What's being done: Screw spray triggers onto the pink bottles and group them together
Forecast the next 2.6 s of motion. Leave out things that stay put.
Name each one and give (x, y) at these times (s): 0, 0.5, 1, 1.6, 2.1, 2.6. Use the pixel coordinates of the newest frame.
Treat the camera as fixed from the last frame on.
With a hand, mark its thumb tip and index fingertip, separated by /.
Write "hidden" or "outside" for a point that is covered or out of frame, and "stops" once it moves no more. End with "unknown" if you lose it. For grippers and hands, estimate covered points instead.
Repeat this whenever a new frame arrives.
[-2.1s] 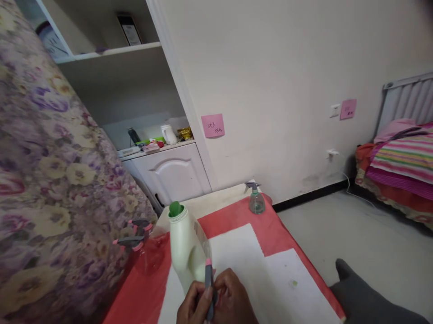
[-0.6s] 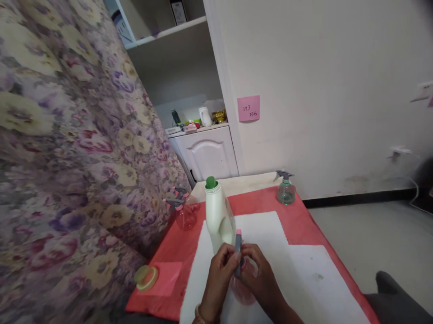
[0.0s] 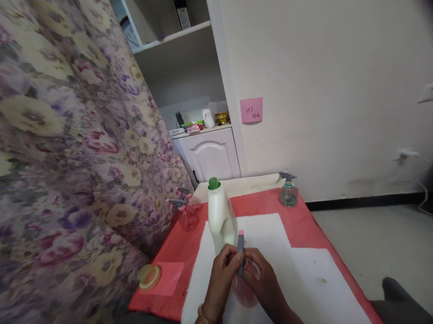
pink spray bottle with grey trigger: (245, 281) (245, 280) (245, 283) (244, 293) (242, 292) (242, 296)
left hand: (243, 253)/(242, 261) (238, 258)/(244, 261) (247, 293)/(244, 263) (251, 322)/(240, 273) (247, 318)/(236, 274) (255, 323)/(240, 271)
right hand: (240, 266)/(239, 259) (241, 290)/(243, 256) (245, 297)/(252, 262) (254, 305)/(248, 268) (257, 300)/(251, 269) (257, 301)/(249, 272)

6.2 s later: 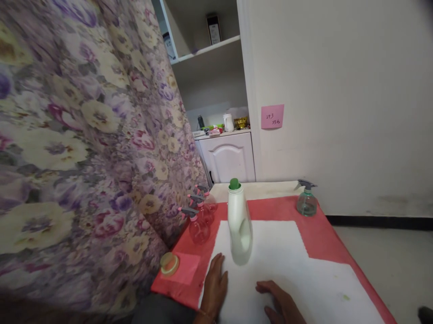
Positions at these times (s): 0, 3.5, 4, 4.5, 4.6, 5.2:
green spray bottle with grey trigger: (306, 202) (305, 197) (318, 196) (335, 225) (317, 241) (268, 274)
right hand: (267, 310)/(260, 287) (300, 204)/(308, 191) (313, 198)/(323, 195) (330, 230)/(340, 216) (316, 251)/(323, 231) (267, 295)/(274, 260)

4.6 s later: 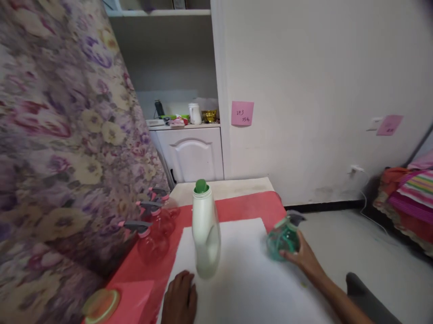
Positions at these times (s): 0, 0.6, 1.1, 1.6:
green spray bottle with grey trigger: (283, 240) (239, 288) stops
left hand: (191, 285)/(192, 276) (190, 287)/(193, 277) (203, 302)/(205, 287) (229, 310)/(226, 281)
right hand: (281, 250)/(286, 228) (236, 313)/(244, 269) (241, 317)/(244, 269) (236, 313)/(245, 271)

